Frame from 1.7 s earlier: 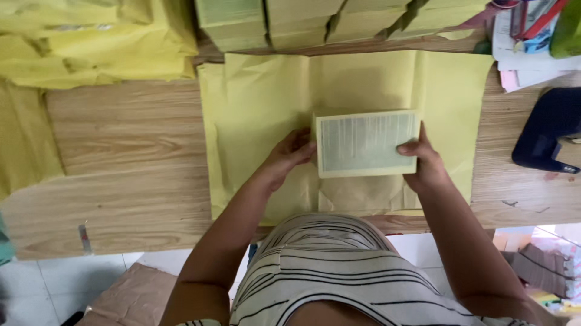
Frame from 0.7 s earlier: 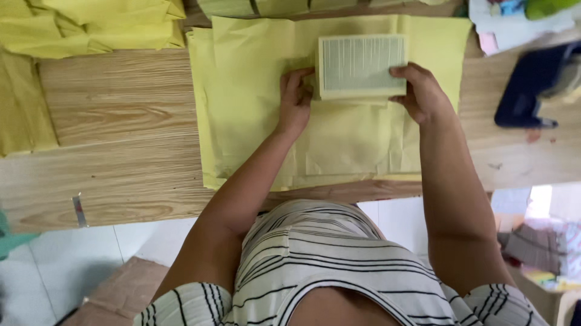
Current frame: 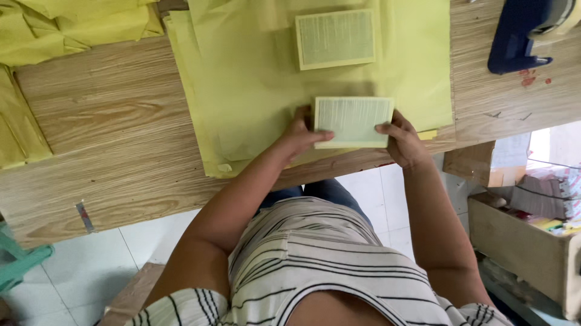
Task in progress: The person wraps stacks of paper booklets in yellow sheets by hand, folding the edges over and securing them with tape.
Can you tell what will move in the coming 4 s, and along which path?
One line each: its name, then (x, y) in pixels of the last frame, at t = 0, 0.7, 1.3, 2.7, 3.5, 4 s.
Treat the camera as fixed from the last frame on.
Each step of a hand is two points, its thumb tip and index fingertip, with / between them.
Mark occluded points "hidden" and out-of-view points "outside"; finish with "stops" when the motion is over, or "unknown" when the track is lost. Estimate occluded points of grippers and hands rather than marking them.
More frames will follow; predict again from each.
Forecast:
stack of printed booklets: (353, 122) (350, 110) (344, 87) (358, 87) (303, 97) (303, 97)
yellow wrapping sheet (parcel): (318, 80) (318, 80) (318, 80) (345, 75) (319, 77) (323, 72)
left hand: (335, 134)/(310, 103) (327, 132)/(312, 91) (322, 76)/(294, 59) (346, 62)/(332, 47) (278, 70)/(265, 62) (260, 85)/(246, 88)
right hand: (378, 128)/(381, 108) (370, 128)/(379, 89) (369, 84)/(378, 55) (410, 122)/(401, 121) (341, 95)/(328, 40) (339, 99)/(329, 41)

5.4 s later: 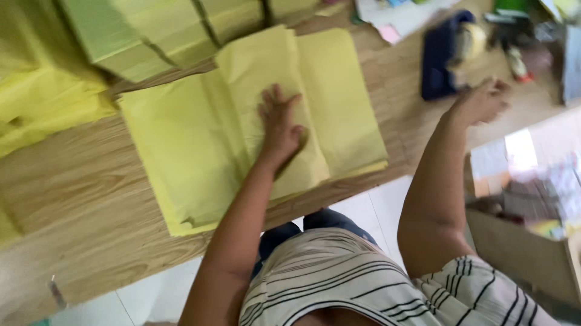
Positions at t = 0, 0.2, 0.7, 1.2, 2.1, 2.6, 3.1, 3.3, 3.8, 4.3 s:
yellow wrapping sheet (parcel): (272, 109) (276, 111) (273, 115) (272, 114) (284, 146) (285, 159) (286, 164) (286, 169) (288, 166) (292, 171)
left hand: (302, 127)/(300, 98) (306, 125)/(301, 96) (301, 131)/(288, 89) (298, 142)/(288, 109) (261, 220)/(254, 210) (263, 117)/(254, 107) (265, 111)/(252, 96) (262, 106)/(255, 92) (272, 123)/(266, 115) (275, 133)/(275, 126)
right hand: (484, 76)/(483, 73) (474, 80)/(469, 82) (319, 102)/(322, 107) (292, 121)/(310, 121) (344, 197)/(341, 185) (282, 119)/(289, 93) (280, 108)/(279, 91) (275, 123)/(281, 115) (287, 115)/(279, 102) (466, 85)/(462, 86)

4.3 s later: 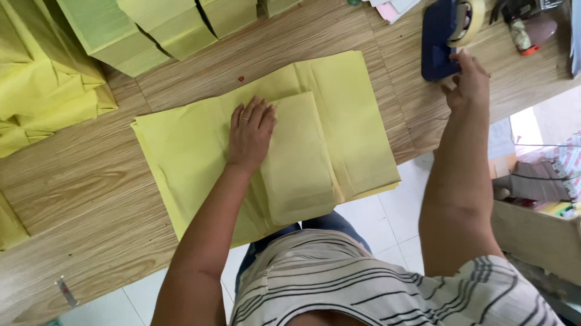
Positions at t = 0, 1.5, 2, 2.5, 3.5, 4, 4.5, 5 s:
yellow wrapping sheet (parcel): (292, 156) (309, 145) (281, 130) (237, 141) (233, 136) (248, 133) (247, 130) (239, 137)
left hand: (273, 116)/(272, 109) (305, 96)/(295, 81) (262, 124)/(240, 113) (222, 163)/(195, 161) (205, 138)/(178, 136) (200, 98)/(180, 90) (218, 82)/(217, 71) (189, 138)/(169, 131)
right hand: (467, 56)/(464, 57) (286, 163)/(290, 162) (282, 193)/(297, 177) (236, 142)/(243, 109) (237, 132)/(241, 110) (231, 92)/(231, 73) (231, 97)/(231, 96) (235, 118)/(236, 101)

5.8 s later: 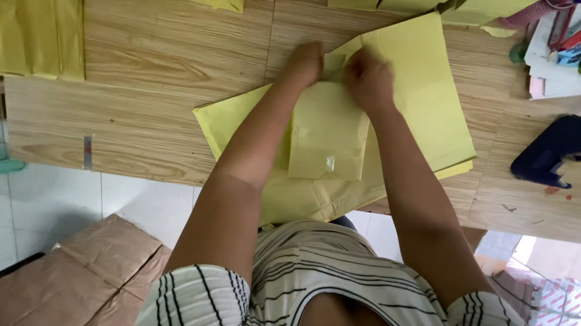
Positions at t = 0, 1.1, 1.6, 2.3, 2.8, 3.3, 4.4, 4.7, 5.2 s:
yellow wrapping sheet (parcel): (329, 129) (328, 129) (317, 162) (306, 133) (318, 132) (312, 132) (236, 113) (205, 103) (157, 66)
yellow wrapping sheet: (372, 136) (372, 136) (372, 136) (372, 136) (372, 136) (372, 136) (372, 136) (323, 132) (317, 121)
left hand: (316, 63)/(321, 52) (326, 73)/(334, 73) (323, 129)/(317, 122) (312, 86)/(309, 84) (322, 87)/(316, 52) (315, 84)/(322, 81) (207, 89)/(203, 76) (168, 100)/(158, 91) (198, 95)/(160, 58)
right hand: (354, 74)/(356, 65) (342, 90)/(351, 81) (329, 126)/(334, 125) outside/(575, 183) (403, 94)/(398, 93) (320, 94)/(314, 104) (302, 157)/(307, 148) (308, 160)/(312, 143) (304, 161)/(305, 135)

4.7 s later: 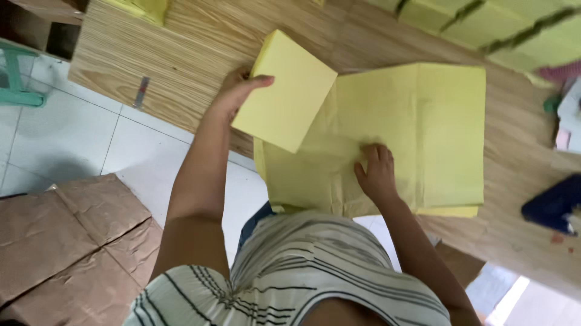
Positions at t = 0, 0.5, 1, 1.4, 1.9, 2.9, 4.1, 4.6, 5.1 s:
yellow wrapping sheet (parcel): (285, 91) (254, 52) outside outside stops
yellow wrapping sheet: (374, 140) (371, 129) (372, 127) (393, 135) (401, 113) (409, 119) stops
stack of printed booklets: hidden hidden hidden hidden outside outside outside (398, 91) (434, 94)
left hand: (274, 77)/(259, 69) (284, 81)/(270, 43) (239, 4)/outside (289, 76)/(271, 47) (335, 103)/(333, 71) (356, 12)/outside outside (378, 48)/(374, 46) (383, 16)/(379, 18)
right hand: (357, 161)/(364, 147) (354, 160)/(361, 138) (357, 155)/(366, 134) (372, 155)/(386, 137) (386, 130)/(401, 119) outside outside (418, 100)/(423, 91) (461, 105)/(460, 110)

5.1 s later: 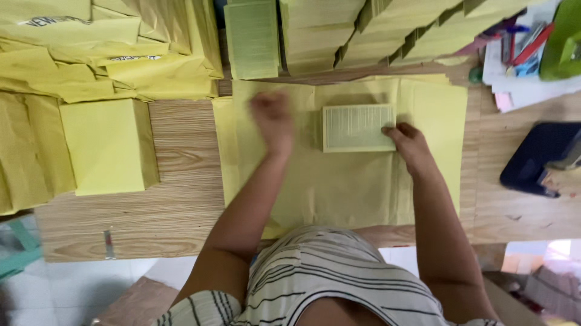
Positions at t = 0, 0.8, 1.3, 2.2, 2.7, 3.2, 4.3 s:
stack of printed booklets: (252, 40) (254, 26) (254, 103) (371, 186) (365, 187) (364, 182) (363, 176)
left hand: (272, 94)/(271, 94) (247, 35)/(253, 52) (245, 115)/(233, 126) (352, 210)/(338, 170) (340, 197)/(326, 171) (344, 142)/(327, 116) (341, 155)/(320, 133)
right hand: (386, 129)/(392, 127) (386, 130)/(385, 129) (385, 127)/(393, 126) (388, 208)/(414, 166) (397, 194)/(402, 177) (401, 195)/(403, 183) (398, 162)/(403, 141)

